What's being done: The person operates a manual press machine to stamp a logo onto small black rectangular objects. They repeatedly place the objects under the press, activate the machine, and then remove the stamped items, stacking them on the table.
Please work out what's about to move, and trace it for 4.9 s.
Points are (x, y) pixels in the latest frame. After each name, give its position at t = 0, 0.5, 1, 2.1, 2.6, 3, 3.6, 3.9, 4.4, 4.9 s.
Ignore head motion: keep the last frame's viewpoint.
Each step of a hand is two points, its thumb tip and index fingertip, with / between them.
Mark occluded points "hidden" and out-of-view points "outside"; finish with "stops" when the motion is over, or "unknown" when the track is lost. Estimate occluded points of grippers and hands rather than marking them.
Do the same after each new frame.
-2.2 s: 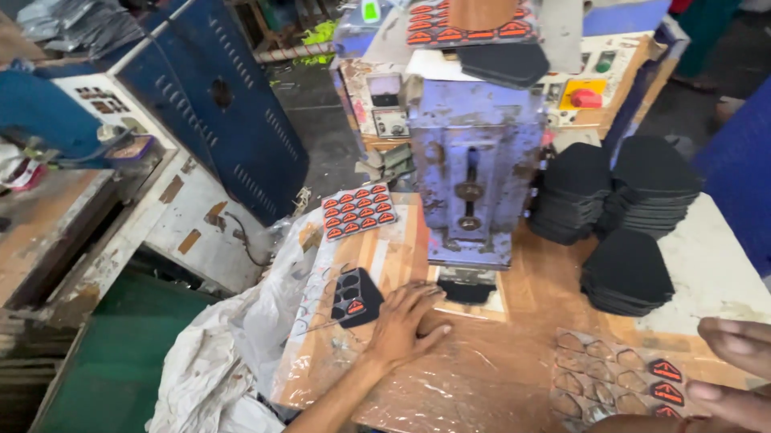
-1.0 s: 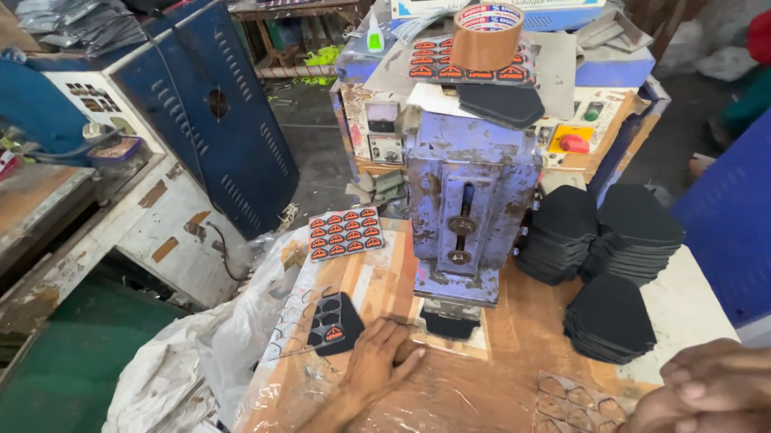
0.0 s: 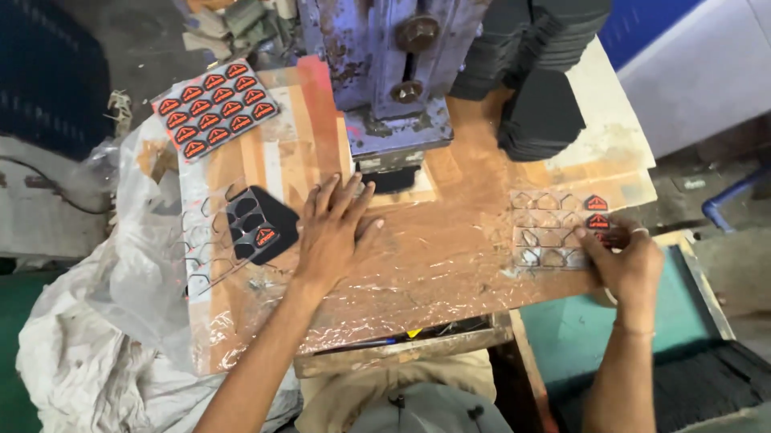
black fabric patch: (263, 225) (263, 225) (263, 225) hidden (333, 252) (329, 259) (255, 243) (149, 232) hidden hidden
nearly empty clear backing sheet: (229, 241) (229, 241) (229, 241) (229, 241) (306, 282) (357, 299) (294, 369) hidden hidden hidden
clear sheet with one column of logos: (560, 231) (447, 208) (360, 192) stops
full sheet of orange logos: (216, 108) (216, 108) (216, 108) (216, 108) (216, 108) (216, 108) (216, 108) (216, 108) (221, 123) (520, 229)
left hand: (381, 225)/(371, 186) (381, 223)/(366, 182) (374, 218)/(368, 181) (321, 214)/(312, 181) (323, 238)/(315, 232) (314, 237)/(325, 252) (303, 264)/(299, 249) (172, 230)/(150, 206) (240, 160)/(246, 151) (362, 180)/(328, 145)
right hand: (580, 233)/(612, 224) (477, 220)/(471, 205) (405, 187)/(407, 169) (437, 227)/(430, 210) (350, 261)/(342, 234) (418, 341)/(414, 329) (298, 389)/(293, 380) (406, 317)/(405, 303) (451, 258)/(454, 253) (552, 228)/(574, 188)

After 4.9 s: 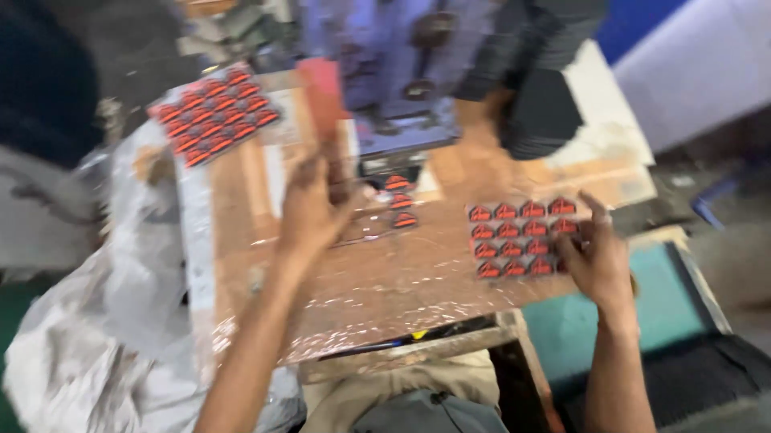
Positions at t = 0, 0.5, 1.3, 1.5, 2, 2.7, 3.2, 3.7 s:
clear sheet with one column of logos: (367, 202) (340, 216) (237, 313) stops
black fabric patch: (388, 174) (337, 165) (256, 249) stops
full sheet of orange logos: (525, 238) (556, 233) (556, 233) (556, 233) (556, 233) (556, 233) (556, 233) hidden
black fabric patch: (541, 108) (541, 110) (421, 244) (427, 239) (397, 177) (392, 178) (391, 171) (391, 171)
left hand: (368, 191)/(334, 156) (351, 198)/(324, 144) (500, 391)/(488, 343) (425, 329)/(418, 289) (391, 216)/(375, 174) (387, 221)/(377, 183) (385, 218)/(377, 182) (393, 215)/(378, 176)
right hand: (558, 237)/(579, 198) (551, 151)/(559, 118) (432, 282)/(431, 263) (442, 284)/(440, 261) (414, 230)/(413, 180) (410, 227)/(411, 182) (420, 224)/(419, 197) (454, 169)/(451, 156)

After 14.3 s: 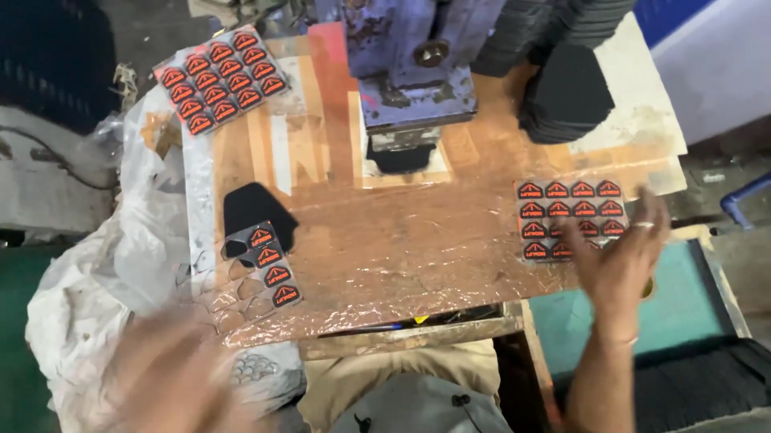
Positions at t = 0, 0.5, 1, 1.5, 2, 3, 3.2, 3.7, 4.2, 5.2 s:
clear sheet with one column of logos: (241, 283) (241, 283) (241, 283) (241, 283) (241, 283) (357, 283) (380, 299) (541, 222) (534, 213) (556, 216)
black fabric patch: (258, 220) (258, 220) (258, 220) (258, 220) (258, 220) (361, 220) (373, 226) (157, 236) hidden hidden
full sheet of orange logos: (571, 220) (574, 225) (449, 172) (450, 171) (447, 176) (436, 170) (436, 170) (436, 170) (436, 170) (266, 247)
black fabric patch: (401, 156) (401, 156) (401, 156) (401, 156) (401, 156) (401, 156) (401, 156) (401, 156) (401, 156) (208, 206)
black fabric patch: (571, 87) (571, 87) (571, 87) (571, 87) (571, 87) (571, 87) (571, 87) (571, 87) (571, 87) (426, 217)
left hand: (322, 293)/(313, 246) (400, 214)/(392, 172) (393, 206)/(388, 167) (404, 215)/(395, 171) (402, 216)/(394, 173) (374, 219)/(372, 212) (376, 214)/(373, 205) (159, 227)/(116, 214) (357, 173)/(316, 126) (229, 230)/(191, 217)
right hand: (559, 224)/(618, 199) (611, 234)/(628, 221) (480, 169)/(484, 152) (482, 168)/(489, 147) (481, 170)/(484, 149) (381, 238)/(382, 223) (390, 273)/(388, 266) (588, 181)/(594, 173) (585, 188)/(594, 175) (471, 270)/(464, 236)

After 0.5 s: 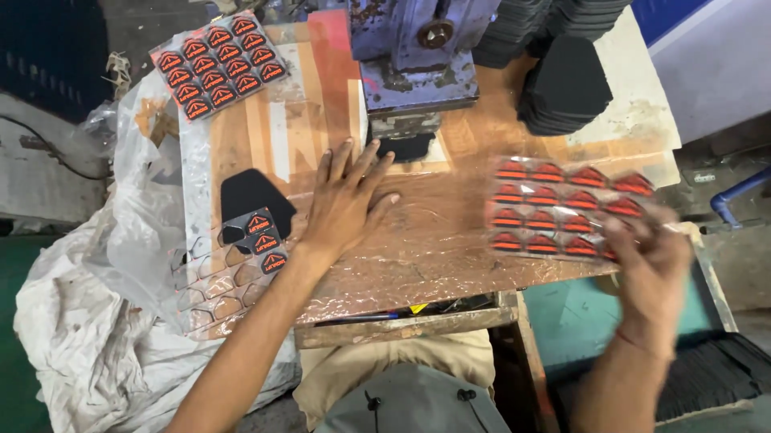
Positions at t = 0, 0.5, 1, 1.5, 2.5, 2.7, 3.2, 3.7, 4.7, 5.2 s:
clear sheet with one column of logos: (234, 274) (234, 274) (234, 274) (234, 274) (351, 265) (374, 281) (536, 208) (529, 200) (552, 200) (552, 200)
black fabric patch: (255, 208) (255, 208) (255, 208) (255, 208) (357, 202) (368, 209) (147, 215) hidden hidden hidden
full sheet of orange logos: (569, 212) (446, 156) (447, 154) (444, 159) (434, 152) (434, 152) (434, 152) (434, 152) (259, 227) (249, 222)
black fabric patch: (402, 147) (402, 147) (402, 147) (402, 147) (402, 147) (402, 147) (402, 147) (402, 147) (200, 184) (198, 184)
black fabric patch: (570, 77) (570, 77) (570, 77) (570, 77) (570, 77) (570, 77) (570, 77) (570, 77) (422, 200) (397, 133)
left hand: (396, 197)/(389, 155) (389, 188)/(385, 149) (400, 198)/(392, 154) (398, 199)/(391, 155) (369, 202)/(368, 195) (371, 198)/(369, 188) (150, 205)/(105, 191) (353, 154)/(313, 106) (222, 208)/(183, 194) (390, 180)/(377, 131)
right hand: (605, 221)/(622, 209) (477, 155)/(481, 138) (479, 153)/(486, 132) (478, 155)/(482, 134) (376, 220)/(377, 205) (384, 257)/(382, 250) (583, 169)/(590, 161) (581, 176)/(590, 163) (466, 255)/(459, 220) (411, 187)/(420, 132)

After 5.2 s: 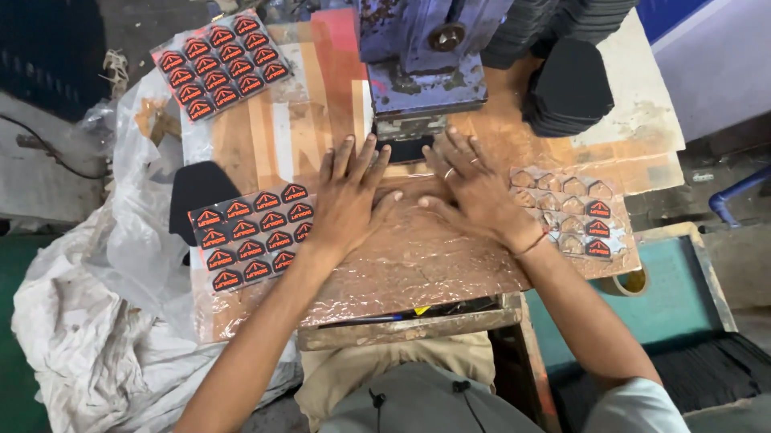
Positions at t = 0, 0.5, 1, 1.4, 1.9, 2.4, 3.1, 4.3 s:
clear sheet with one column of logos: (561, 213) (561, 213) (524, 230) (376, 164) (372, 155) stops
full sheet of orange logos: (254, 237) (254, 237) (254, 237) (254, 237) (254, 237) (254, 237) (361, 309) (529, 223)
black fabric patch: (202, 200) (202, 200) (202, 200) (202, 200) (202, 200) (202, 200) (322, 275) (148, 216)
left hand: (399, 194)/(385, 146) (401, 201)/(387, 156) (398, 205)/(383, 161) (392, 206)/(383, 159) (391, 200)/(385, 158) (391, 203)/(384, 162) (327, 284)/(317, 250) (171, 221)/(115, 206)
right hand: (420, 201)/(428, 146) (448, 209)/(461, 166) (553, 252)/(550, 236) (423, 177)/(423, 151) (420, 172)/(427, 151) (426, 175)/(428, 158) (410, 294)/(413, 226) (565, 199)/(578, 189)

